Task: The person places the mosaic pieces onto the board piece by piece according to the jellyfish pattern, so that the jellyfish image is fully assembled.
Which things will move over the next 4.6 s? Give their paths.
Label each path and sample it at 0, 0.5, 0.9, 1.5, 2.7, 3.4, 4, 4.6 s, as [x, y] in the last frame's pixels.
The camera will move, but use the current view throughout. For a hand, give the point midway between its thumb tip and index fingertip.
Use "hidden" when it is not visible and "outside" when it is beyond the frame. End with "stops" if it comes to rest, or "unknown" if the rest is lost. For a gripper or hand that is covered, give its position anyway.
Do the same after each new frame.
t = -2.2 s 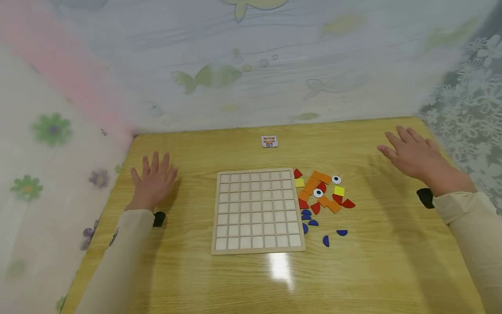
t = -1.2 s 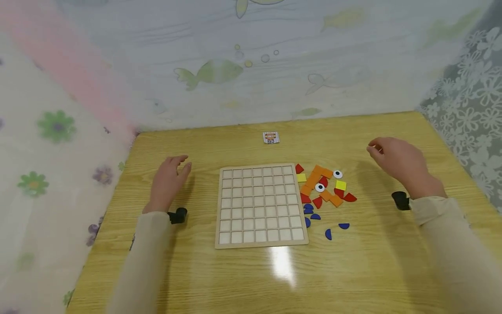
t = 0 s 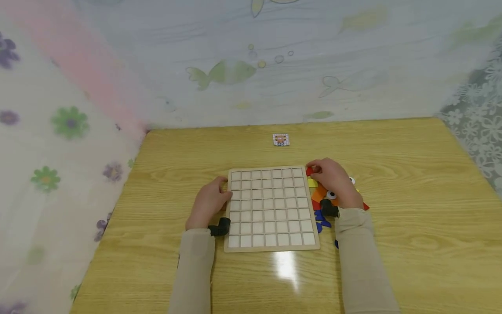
red quarter-circle tile: [310, 172] [316, 168] [309, 167] [302, 168] [249, 179] stops
right hand: [306, 171] [311, 169] [304, 168] [296, 170] [247, 177] [245, 178] [259, 177] [285, 174]

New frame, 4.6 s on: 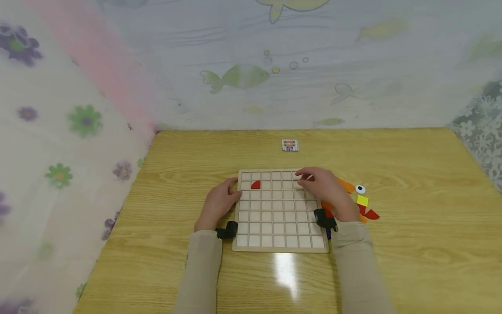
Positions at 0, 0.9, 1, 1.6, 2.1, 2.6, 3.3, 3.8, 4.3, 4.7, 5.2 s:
orange square tile: [339, 182] [339, 181] [339, 181] [338, 179] [322, 176] [298, 182] [273, 184] [267, 184] stops
right hand: [294, 179] [335, 179] [334, 180] [333, 177] [317, 172] [291, 177] [271, 181] [265, 182] [265, 184] [267, 181] [279, 181]

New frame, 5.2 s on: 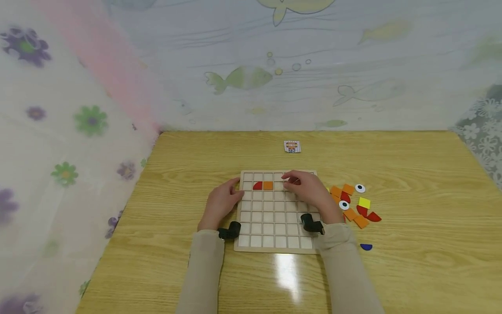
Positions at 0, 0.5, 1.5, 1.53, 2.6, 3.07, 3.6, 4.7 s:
orange square tile: [348, 189] [348, 189] [348, 189] [348, 188] [346, 188] [340, 181] [304, 183] [278, 186]
right hand: [280, 182] [295, 185] [343, 183] [344, 183] [341, 186] [333, 179] [301, 181] [278, 184]

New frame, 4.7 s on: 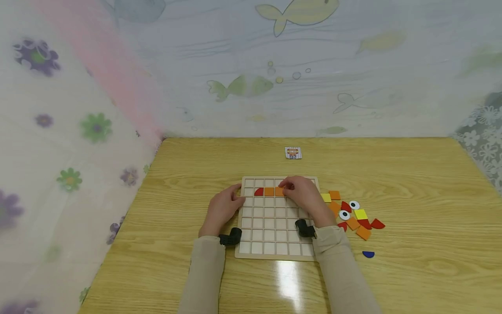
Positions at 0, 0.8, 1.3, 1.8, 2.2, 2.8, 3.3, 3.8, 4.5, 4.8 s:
orange square tile: [335, 195] [335, 195] [335, 195] [335, 195] [335, 194] [335, 192] [332, 184] [311, 186] [294, 190] [291, 190]
right hand: [279, 189] [289, 188] [308, 186] [328, 187] [331, 192] [332, 192] [327, 182] [306, 183] [292, 187] [291, 188]

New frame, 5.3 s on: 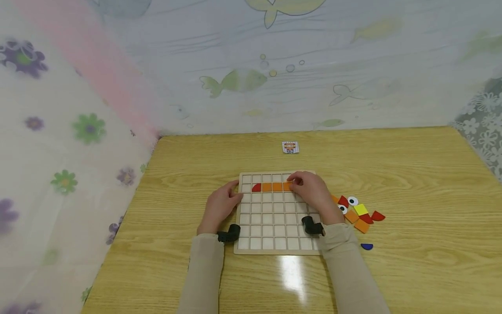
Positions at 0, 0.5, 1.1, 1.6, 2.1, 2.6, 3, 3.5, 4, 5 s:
red quarter-circle tile: [343, 201] [343, 201] [343, 201] [343, 201] [342, 199] [342, 195] [340, 188] [325, 185] [308, 188] [297, 186]
right hand: [286, 184] [296, 182] [320, 183] [339, 188] [339, 199] [338, 197] [335, 187] [320, 185] [305, 185] [295, 184]

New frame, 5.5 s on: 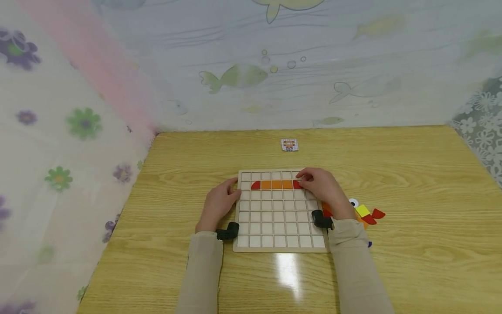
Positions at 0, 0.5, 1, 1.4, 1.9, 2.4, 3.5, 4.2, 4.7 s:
yellow square tile: [323, 187] [323, 187] [323, 187] [323, 187] [324, 185] [321, 177] [279, 189] [260, 193] [255, 193]
right hand: [296, 180] [302, 177] [316, 180] [319, 183] [319, 186] [315, 177] [273, 188] [257, 191] [253, 192]

